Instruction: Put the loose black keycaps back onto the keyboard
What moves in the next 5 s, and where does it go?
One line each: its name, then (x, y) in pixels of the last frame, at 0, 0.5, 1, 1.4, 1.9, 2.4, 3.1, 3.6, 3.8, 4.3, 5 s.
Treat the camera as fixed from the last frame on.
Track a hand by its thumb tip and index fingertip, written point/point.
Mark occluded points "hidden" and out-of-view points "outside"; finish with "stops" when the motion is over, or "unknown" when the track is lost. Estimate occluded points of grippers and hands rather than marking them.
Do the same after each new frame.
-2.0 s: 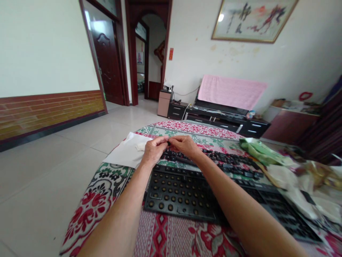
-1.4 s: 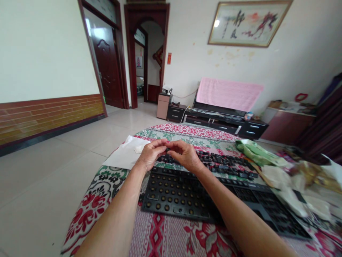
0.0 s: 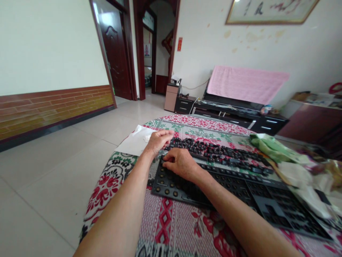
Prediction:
black keycap: (163, 159) (163, 160) (163, 159) (163, 157) (162, 160) (164, 156) (167, 150) (174, 144) (173, 142) (171, 144) (162, 159)
left hand: (173, 136)/(174, 133) (174, 137)/(175, 134) (173, 136)/(175, 134) (173, 136)/(174, 133) (173, 137)/(175, 134) (173, 138)/(175, 135) (171, 135)/(172, 133) (174, 144)/(177, 141) (174, 142)/(177, 139) (172, 141)/(174, 138) (168, 136)/(169, 132)
right hand: (165, 164)/(164, 163) (165, 164)/(168, 167) (166, 163)/(166, 166) (167, 161)/(165, 161) (165, 165)/(166, 168) (165, 161)/(163, 162) (171, 152)/(168, 152) (176, 147)/(172, 144) (173, 145)/(174, 142) (173, 147)/(172, 147) (167, 163)/(168, 166)

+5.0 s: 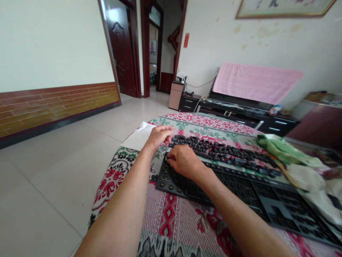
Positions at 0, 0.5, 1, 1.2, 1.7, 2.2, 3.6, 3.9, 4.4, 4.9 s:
black keycap: hidden hidden hidden hidden hidden hidden (181, 137) (181, 132) (192, 138) (195, 143)
left hand: (173, 133)/(175, 129) (174, 134)/(176, 131) (168, 148)/(169, 149) (166, 156)/(166, 157) (165, 157)/(166, 159) (171, 134)/(171, 134) (171, 133)/(171, 134) (177, 132)/(178, 135) (190, 138)/(192, 135) (191, 143)/(194, 141)
right hand: (171, 159)/(172, 163) (170, 159)/(170, 161) (169, 160)/(171, 161) (170, 160)/(171, 160) (171, 160)/(170, 163) (191, 136)/(188, 136) (184, 136)/(185, 135) (185, 132)/(183, 133) (197, 138)/(193, 142) (201, 144)/(195, 147)

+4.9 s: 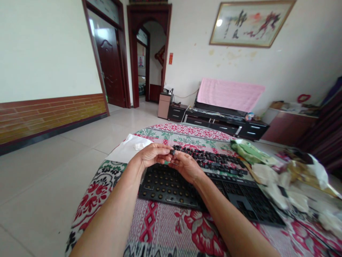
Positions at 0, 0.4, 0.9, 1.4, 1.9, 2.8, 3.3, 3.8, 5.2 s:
black keycap: (172, 152) (171, 155) (167, 161) (156, 168) stops
left hand: (169, 152)/(172, 150) (169, 153)/(171, 151) (166, 161)/(170, 157) (159, 152)/(160, 152) (155, 167)/(156, 165) (153, 167)/(154, 167) stops
right hand: (177, 152)/(173, 155) (174, 156)/(171, 155) (169, 165)/(165, 161) (157, 171)/(156, 170) (157, 171)/(156, 171) (157, 170)/(157, 172) (157, 171)/(157, 172) (156, 170)/(156, 171) (157, 171)/(157, 173)

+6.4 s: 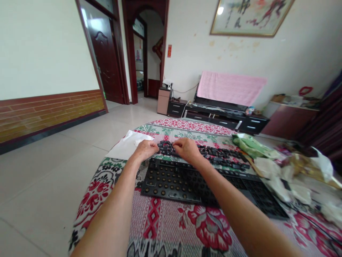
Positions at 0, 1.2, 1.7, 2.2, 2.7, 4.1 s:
black keycap: hidden (176, 140) (168, 144) (169, 155) (165, 161) (161, 167)
left hand: (157, 149)/(158, 151) (158, 147)/(158, 148) (168, 146)/(167, 145) (167, 157)/(169, 155) (163, 163)/(168, 158) (161, 167)/(157, 164)
right hand: (176, 147)/(172, 148) (178, 140)/(176, 141) (171, 147)/(169, 144) (173, 159)/(169, 154) (168, 166)/(165, 163) (164, 168)/(164, 168)

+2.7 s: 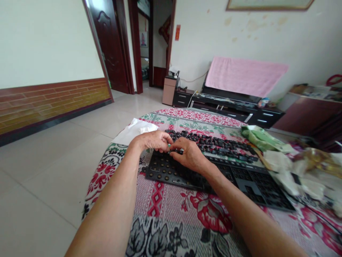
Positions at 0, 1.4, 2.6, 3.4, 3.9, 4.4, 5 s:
black keycap: (170, 148) (166, 155) (166, 154) (166, 150) stops
left hand: (167, 151)/(172, 147) (165, 154)/(161, 152) (164, 154)/(164, 153) (166, 139)/(165, 140) (168, 139)/(166, 140) (168, 138)/(166, 140) (179, 129)/(181, 127)
right hand: (173, 154)/(169, 151) (168, 156)/(169, 156) (170, 155)/(168, 157) (187, 128)/(184, 128) (185, 131)/(183, 130) (184, 126)/(183, 126) (185, 130)/(183, 131)

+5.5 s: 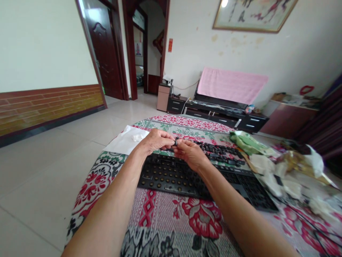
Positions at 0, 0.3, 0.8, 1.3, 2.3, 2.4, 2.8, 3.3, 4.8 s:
black keycap: (176, 142) (169, 149) (166, 155) (163, 161) (164, 157) (163, 157) (163, 157) (163, 157) hidden
black keycap: hidden hidden hidden hidden hidden hidden (178, 138) (177, 134) (171, 148)
left hand: (174, 142)/(174, 141) (167, 150)/(169, 149) (165, 156)/(166, 152) (161, 158)/(161, 158) (162, 160)/(162, 160) (162, 158)/(162, 158) (160, 148)/(161, 150) (165, 142)/(165, 143) (170, 152)/(173, 145)
right hand: (178, 142)/(176, 142) (171, 153)/(169, 150) (168, 159)/(166, 157) (165, 163)/(165, 162) (168, 154)/(166, 156) (175, 143)/(172, 144) (182, 137)/(176, 135) (179, 136)/(177, 134) (176, 154)/(172, 150)

